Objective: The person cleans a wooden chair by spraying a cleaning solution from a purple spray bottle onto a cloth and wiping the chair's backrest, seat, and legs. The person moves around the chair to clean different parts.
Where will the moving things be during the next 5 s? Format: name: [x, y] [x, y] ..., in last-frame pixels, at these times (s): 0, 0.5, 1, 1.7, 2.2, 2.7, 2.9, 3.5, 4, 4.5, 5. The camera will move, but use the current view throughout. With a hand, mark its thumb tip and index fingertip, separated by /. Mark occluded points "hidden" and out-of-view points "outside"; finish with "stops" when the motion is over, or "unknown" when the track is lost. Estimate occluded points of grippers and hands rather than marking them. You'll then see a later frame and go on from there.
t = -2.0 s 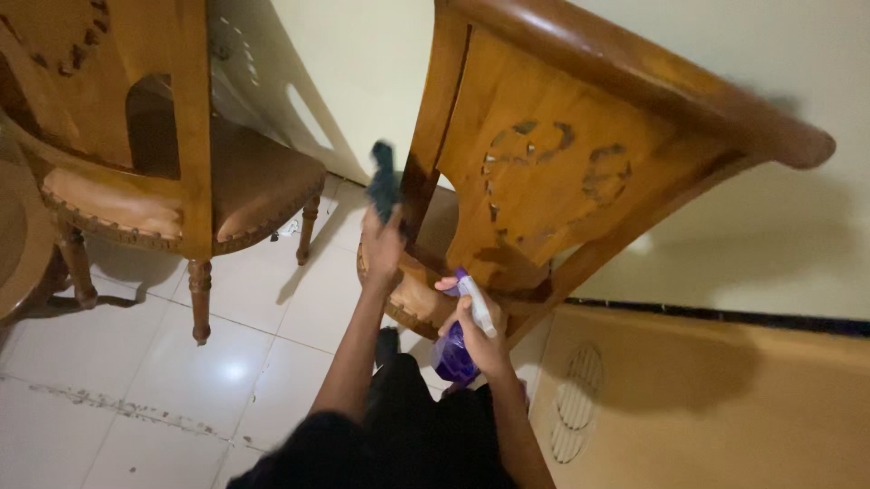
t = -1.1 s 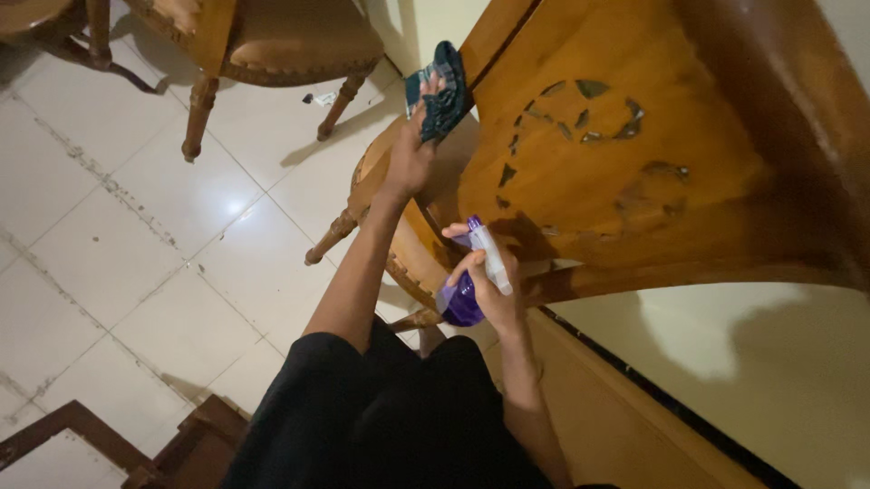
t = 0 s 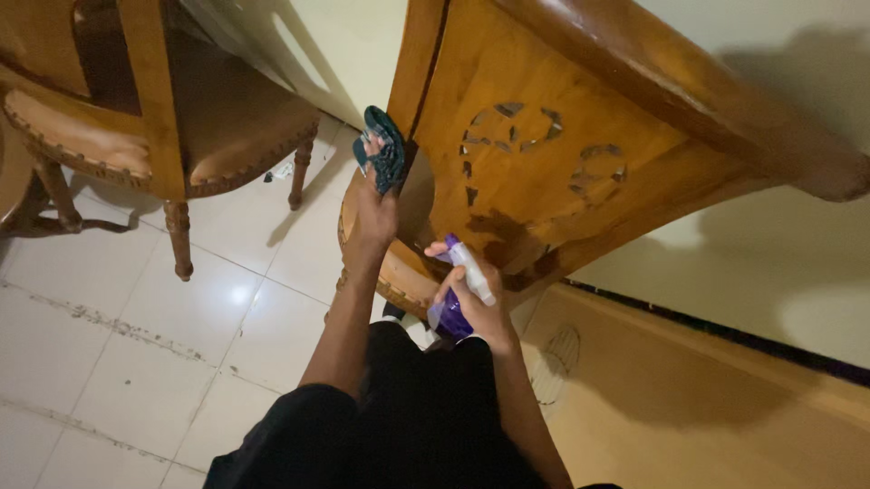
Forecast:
dark green plaid cloth: [382, 149] [382, 146] [381, 146] [375, 150] [385, 177] [379, 182] [380, 184] [378, 191] [367, 235] [381, 239] [377, 130]
purple spray bottle: [457, 297] [472, 302] [480, 302] [482, 314] [463, 309] [466, 317] [465, 317] [467, 319] [455, 321] [450, 319] [445, 286]
left hand: [393, 176]/[385, 139] [385, 180]/[384, 137] [384, 180]/[392, 153] [389, 181]/[389, 163] [397, 208]/[395, 196] [393, 210]/[390, 199] [392, 215]/[388, 204] [390, 206]/[375, 199] [375, 245]/[381, 240] [381, 250]/[388, 243] [386, 182]/[389, 131]
right hand: [455, 265]/[438, 245] [466, 271]/[449, 252] [481, 266]/[463, 248] [477, 272]/[460, 260] [450, 267]/[433, 270] [455, 273]/[440, 275] [456, 272]/[440, 274] [452, 279]/[435, 279] [436, 285]/[418, 283] [433, 281]/[417, 280] [444, 248]/[421, 243]

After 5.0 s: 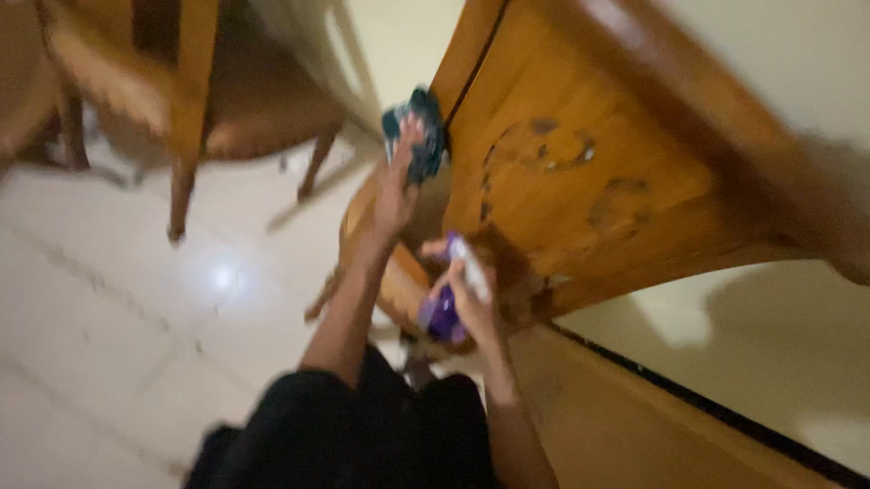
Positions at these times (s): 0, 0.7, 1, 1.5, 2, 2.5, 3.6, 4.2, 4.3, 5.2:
dark green plaid cloth: [415, 133] [399, 181] [375, 224] [368, 236] [383, 219] [386, 229] [397, 245] [414, 248] [414, 240] [410, 226]
purple spray bottle: [449, 297] [427, 289] [424, 293] [419, 308] [425, 316] [433, 309] [427, 315] [438, 322] [440, 323] [449, 324]
left hand: [411, 185]/[427, 135] [397, 222]/[400, 178] [388, 251]/[376, 215] [382, 267]/[369, 229] [396, 248]/[377, 213] [398, 253]/[389, 227] [409, 264]/[394, 234] [442, 277]/[427, 241] [421, 276]/[424, 234] [418, 243]/[425, 215]
right hand: [457, 258]/[433, 250] [424, 251]/[411, 250] [417, 257]/[404, 256] [416, 275]/[405, 268] [422, 279]/[410, 275] [415, 277]/[409, 273] [421, 284]/[411, 278] [438, 293]/[427, 285] [441, 294]/[431, 285] [451, 294]/[439, 281]

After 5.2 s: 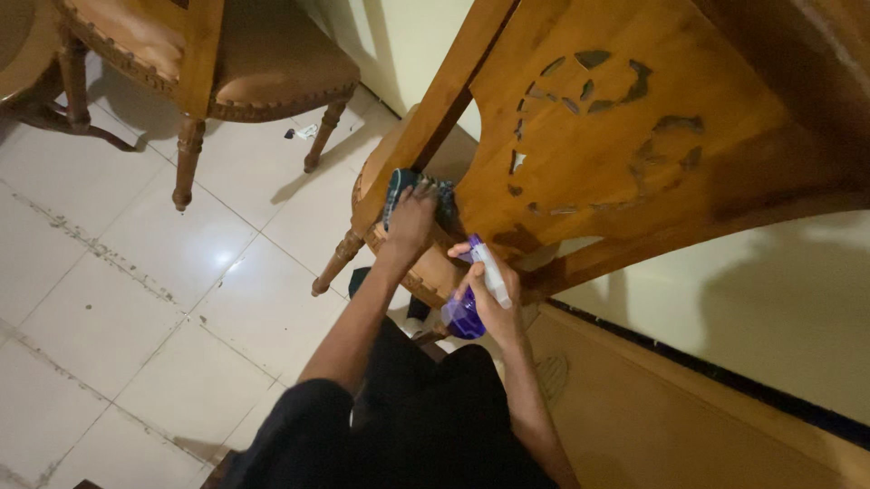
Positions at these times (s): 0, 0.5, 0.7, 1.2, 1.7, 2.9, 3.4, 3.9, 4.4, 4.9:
dark green plaid cloth: [419, 198] [421, 235] [428, 240] [456, 261] [477, 250] [501, 195] [531, 190] [580, 120] [544, 200] [572, 250]
purple spray bottle: [469, 297] [477, 307] [482, 311] [525, 350] [551, 367] [568, 371] [573, 376] [572, 377] [579, 390] [595, 386]
left hand: [427, 216]/[435, 187] [427, 272]/[428, 228] [438, 279]/[445, 240] [447, 277]/[446, 270] [477, 289]/[480, 245] [501, 211]/[504, 195] [517, 231]/[567, 195] [568, 187]/[615, 123] [548, 240]/[576, 200] [531, 270]/[602, 263]
right hand: [473, 263]/[458, 252] [487, 264]/[468, 256] [489, 267]/[469, 254] [544, 305]/[515, 288] [570, 327]/[543, 308] [584, 332]/[560, 305] [597, 340]/[572, 313] [596, 344]/[572, 322] [598, 358]/[566, 335] [625, 358]/[595, 333]

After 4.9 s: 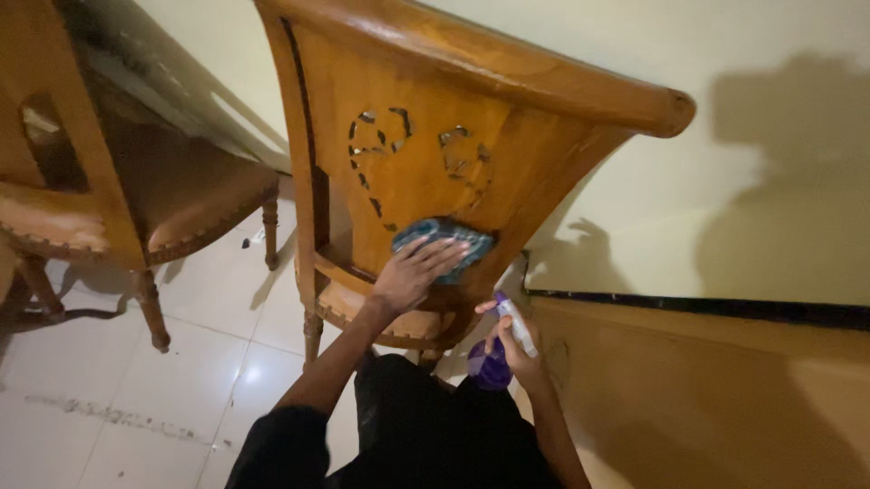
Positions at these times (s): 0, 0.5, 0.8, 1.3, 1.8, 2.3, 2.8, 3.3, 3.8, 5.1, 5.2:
dark green plaid cloth: [442, 249] [463, 153] [488, 186] [487, 191] [494, 171] [435, 256] [435, 165] [419, 255] [427, 273] [421, 283] [434, 279]
purple spray bottle: [496, 349] [491, 338] [500, 333] [517, 338] [514, 338] [518, 344] [495, 341] [498, 337] [497, 341] [493, 362] [499, 365]
left hand: [421, 278]/[465, 250] [463, 202]/[493, 153] [468, 221]/[516, 183] [477, 227]/[517, 189] [483, 214]/[522, 170] [419, 286]/[458, 255] [430, 210]/[461, 160] [415, 283]/[442, 242] [425, 312]/[453, 271] [422, 301]/[420, 288] [440, 302]/[442, 299]
right hand: [505, 317]/[486, 306] [511, 303]/[492, 283] [515, 299]/[491, 290] [530, 301]/[509, 295] [529, 303]/[505, 297] [531, 308]/[507, 303] [505, 314]/[486, 303] [517, 310]/[495, 298] [514, 311]/[497, 297] [493, 328]/[472, 319] [504, 330]/[483, 323]

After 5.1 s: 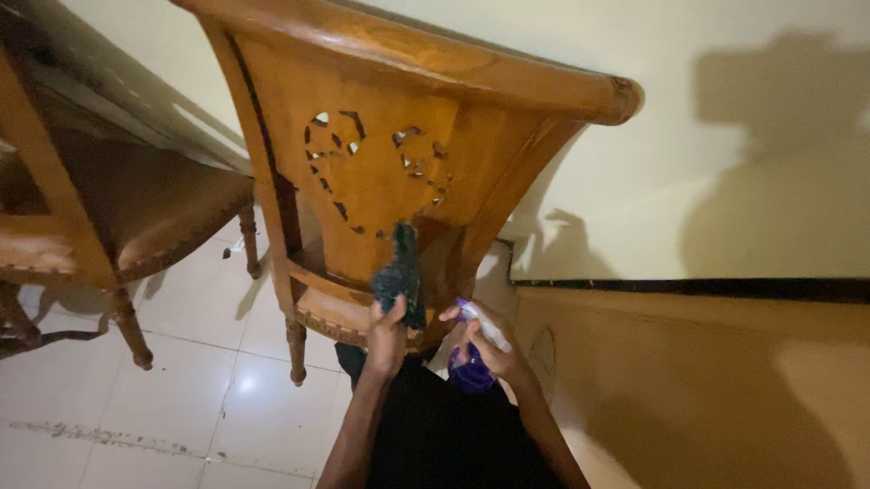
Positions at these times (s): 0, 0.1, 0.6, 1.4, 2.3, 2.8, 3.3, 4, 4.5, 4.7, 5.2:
dark green plaid cloth: [400, 277] [415, 273] [444, 244] [459, 244] [440, 244] [427, 309] [354, 302] [316, 253] [268, 129] [288, 177] [268, 198]
purple spray bottle: [473, 356] [480, 358] [500, 349] [501, 352] [499, 350] [482, 362] [434, 371] [378, 351] [320, 314] [307, 291] [262, 254]
left hand: [401, 296]/[400, 282] [423, 296]/[425, 293] [458, 247]/[448, 230] [469, 259]/[457, 230] [444, 258]/[444, 253] [408, 309]/[423, 290] [334, 311]/[352, 289] [342, 281]/[319, 238] [299, 177]/[272, 115] [320, 213]/[301, 165] [259, 231]/[278, 229]
right hand: [471, 321]/[451, 312] [484, 322]/[463, 315] [517, 318]/[493, 309] [514, 314]/[496, 300] [511, 318]/[487, 314] [478, 333]/[456, 326] [415, 333]/[404, 333] [370, 310]/[360, 308] [324, 268]/[316, 263] [299, 245]/[302, 244] [241, 210]/[251, 223]

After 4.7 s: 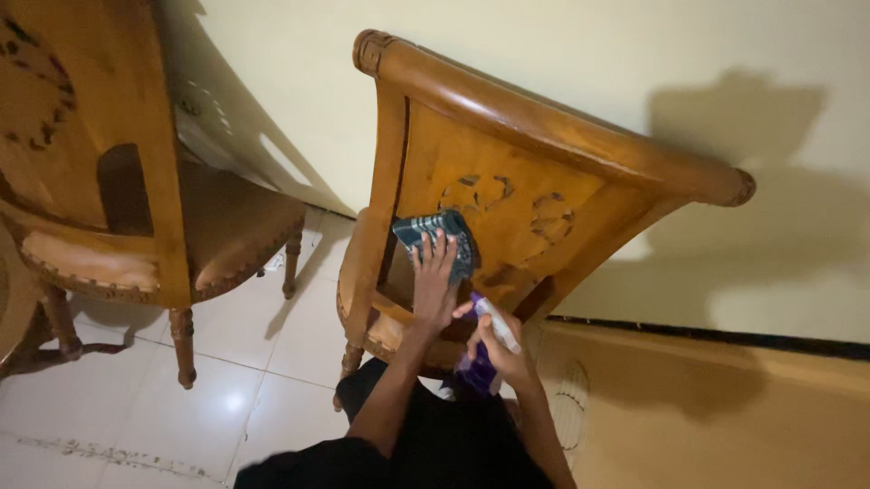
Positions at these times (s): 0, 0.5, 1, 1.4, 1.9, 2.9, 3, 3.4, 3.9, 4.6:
dark green plaid cloth: [435, 240] [406, 254] [392, 116] [382, 184] [378, 226] [378, 150] [372, 174] [362, 224] [353, 269] [359, 253]
purple spray bottle: [481, 355] [452, 322] [444, 297] [438, 289] [437, 287] [433, 291] [432, 288] [430, 285] [432, 295] [438, 312]
left hand: [457, 273]/[454, 233] [402, 286]/[410, 282] [403, 150]/[390, 104] [398, 210]/[389, 172] [398, 252]/[386, 217] [381, 173]/[386, 175] [380, 193]/[388, 193] [367, 234]/[378, 239] [360, 261]/[365, 271] [364, 267]/[368, 270]
right hand: [483, 315]/[464, 308] [442, 284]/[428, 288] [445, 260]/[431, 262] [443, 249]/[429, 251] [440, 249]/[425, 253] [436, 252]/[418, 257] [432, 255]/[417, 257] [429, 251]/[416, 252] [430, 259]/[416, 264] [435, 276]/[423, 278]

